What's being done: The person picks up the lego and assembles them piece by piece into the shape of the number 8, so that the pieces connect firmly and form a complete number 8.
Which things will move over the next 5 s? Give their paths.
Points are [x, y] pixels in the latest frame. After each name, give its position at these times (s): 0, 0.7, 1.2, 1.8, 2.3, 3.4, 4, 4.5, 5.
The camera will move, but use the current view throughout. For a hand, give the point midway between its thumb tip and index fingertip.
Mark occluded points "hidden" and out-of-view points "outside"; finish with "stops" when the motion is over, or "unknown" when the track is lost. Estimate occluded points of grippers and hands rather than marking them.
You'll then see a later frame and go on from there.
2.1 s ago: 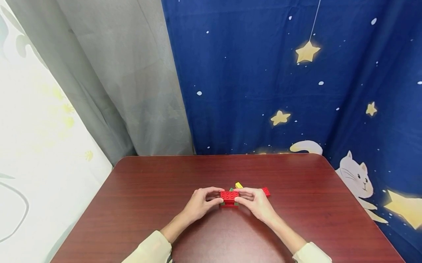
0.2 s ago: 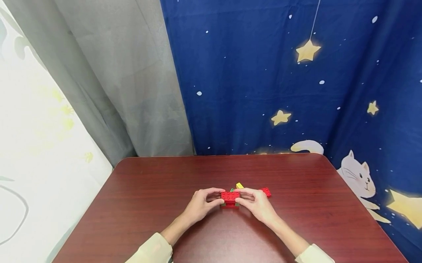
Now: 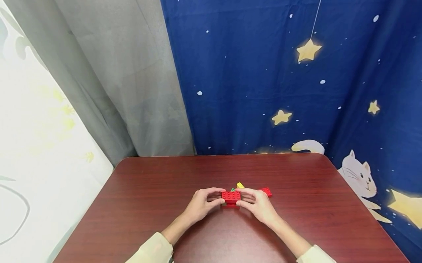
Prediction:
left hand: [222, 197] [223, 198] [221, 193] [222, 186] [228, 188] [229, 191] [228, 191] [227, 189] [222, 187]

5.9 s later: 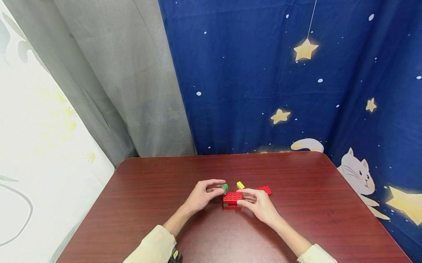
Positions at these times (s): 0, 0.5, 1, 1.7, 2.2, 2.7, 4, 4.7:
left hand: [221, 188] [222, 192] [222, 193] [223, 194] stops

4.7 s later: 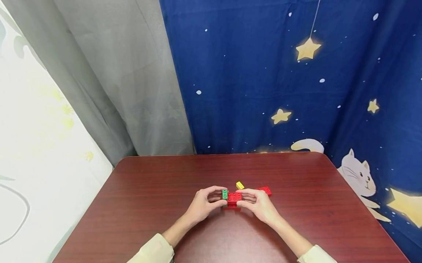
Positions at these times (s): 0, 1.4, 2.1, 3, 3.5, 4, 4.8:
right hand: [233, 198] [241, 195] [239, 188] [236, 186] [236, 187] [236, 188] [239, 188]

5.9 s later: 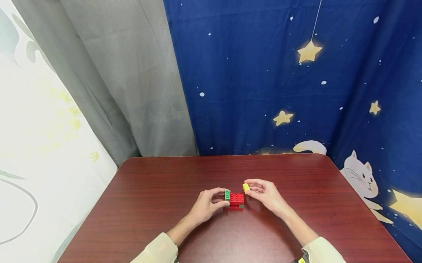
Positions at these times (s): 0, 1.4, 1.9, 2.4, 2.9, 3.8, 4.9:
small yellow lego brick: [247, 188] [241, 194] stops
right hand: [242, 188] [237, 195] stops

